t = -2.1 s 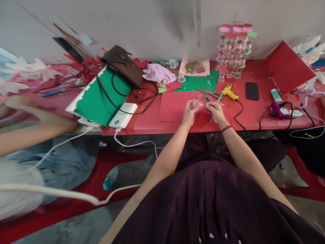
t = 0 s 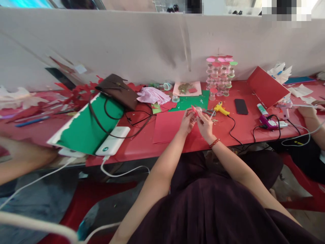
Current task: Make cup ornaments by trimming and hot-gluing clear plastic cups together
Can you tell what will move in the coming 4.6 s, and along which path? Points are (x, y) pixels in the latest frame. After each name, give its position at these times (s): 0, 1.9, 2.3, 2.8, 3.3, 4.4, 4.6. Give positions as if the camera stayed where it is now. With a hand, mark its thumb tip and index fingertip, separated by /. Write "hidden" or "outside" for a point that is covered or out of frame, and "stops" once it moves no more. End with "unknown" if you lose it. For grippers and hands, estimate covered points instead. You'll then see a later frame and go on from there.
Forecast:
yellow hot glue gun: (221, 109) (227, 98) (212, 108) (210, 113) stops
right hand: (198, 118)/(195, 110) (223, 103)/(223, 103) (208, 111)/(210, 113) (205, 115)/(207, 119) stops

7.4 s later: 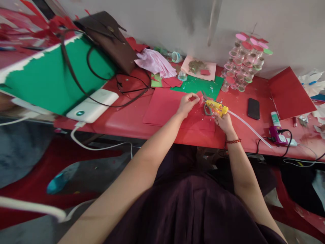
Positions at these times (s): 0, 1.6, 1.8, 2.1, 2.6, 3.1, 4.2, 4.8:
clear plastic cup with red paper backing: hidden hidden (183, 99) (187, 114) (184, 118) stops
yellow hot glue gun: (218, 108) (229, 109) (231, 112) stops
right hand: (211, 110)/(214, 116) (232, 116)/(232, 107) (222, 116)/(219, 112) (211, 129)/(208, 128) (216, 132)/(212, 131) (215, 132)/(212, 131) (215, 131)/(212, 131) (236, 121)/(235, 117)

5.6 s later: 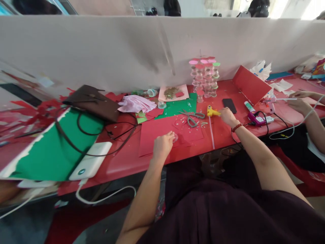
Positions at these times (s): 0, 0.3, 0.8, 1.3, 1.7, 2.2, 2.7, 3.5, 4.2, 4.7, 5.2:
clear plastic cup with red paper backing: (174, 137) (175, 138) (180, 131) (181, 132) (174, 140) (174, 140) (174, 140) (174, 140) (174, 140) (174, 136) (178, 125)
left hand: (173, 137)/(174, 134) (174, 137)/(175, 134) (178, 130)/(177, 122) (181, 132)/(181, 127) (175, 136)/(174, 130) (185, 123)/(178, 114) (182, 119)/(175, 110) (185, 123)/(177, 112) (181, 122)/(174, 112) (176, 135)/(177, 129) (175, 122)/(178, 119)
right hand: (220, 115)/(220, 115) (220, 115)/(218, 114) (211, 130)/(209, 133) (210, 131)/(209, 134) (210, 132)/(209, 135) (210, 132)/(209, 135) (210, 132)/(209, 134) (210, 132)/(209, 134) (210, 132)/(209, 135) (211, 130)/(210, 134) (181, 122)/(183, 123)

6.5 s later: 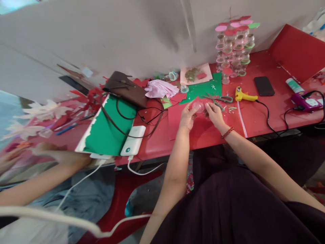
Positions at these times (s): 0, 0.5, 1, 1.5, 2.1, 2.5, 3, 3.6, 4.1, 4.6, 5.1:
left hand: (198, 106)/(195, 100) (196, 106)/(195, 105) (192, 105)/(191, 101) (194, 107)/(193, 100) (190, 105)/(195, 98) (197, 106)/(194, 102) (194, 104)/(194, 110) (191, 102)/(194, 103) (192, 102)/(193, 104) (197, 109)/(194, 104) (192, 108)/(191, 102)
right hand: (205, 103)/(205, 111) (204, 104)/(205, 110) (210, 99)/(213, 109) (204, 105)/(204, 107) (205, 106)/(204, 111) (203, 105)/(204, 110) (207, 106)/(209, 108) (205, 105)/(209, 108) (200, 110)/(202, 112) (205, 104)/(206, 109) (206, 103)/(205, 108)

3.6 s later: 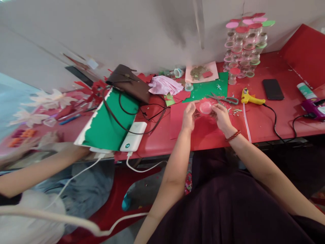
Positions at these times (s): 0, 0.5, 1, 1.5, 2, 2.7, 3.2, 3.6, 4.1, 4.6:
clear plastic cup with red paper backing: (205, 107) (201, 107) (202, 107) (199, 108) (206, 112) (203, 112) (200, 109) (193, 105) (193, 105) (193, 101)
gray-handled scissors: (226, 100) (226, 100) (226, 100) (226, 100) (226, 100) (226, 100) (226, 100) (220, 101) (221, 97) (214, 104)
left hand: (196, 102)/(199, 103) (196, 102)/(197, 103) (201, 110)/(198, 103) (196, 108)/(195, 102) (207, 120)/(205, 104) (203, 115)/(201, 105) (200, 109)/(196, 98) (190, 101)/(188, 102) (187, 100)/(187, 100) (189, 97)/(190, 99)
right hand: (209, 106)/(213, 109) (203, 111)/(205, 113) (209, 105)/(210, 110) (211, 104)/(209, 109) (211, 105)/(212, 110) (209, 105)/(210, 109) (206, 107)/(206, 110) (221, 106)/(222, 100) (222, 101)/(225, 95) (209, 105)/(211, 100)

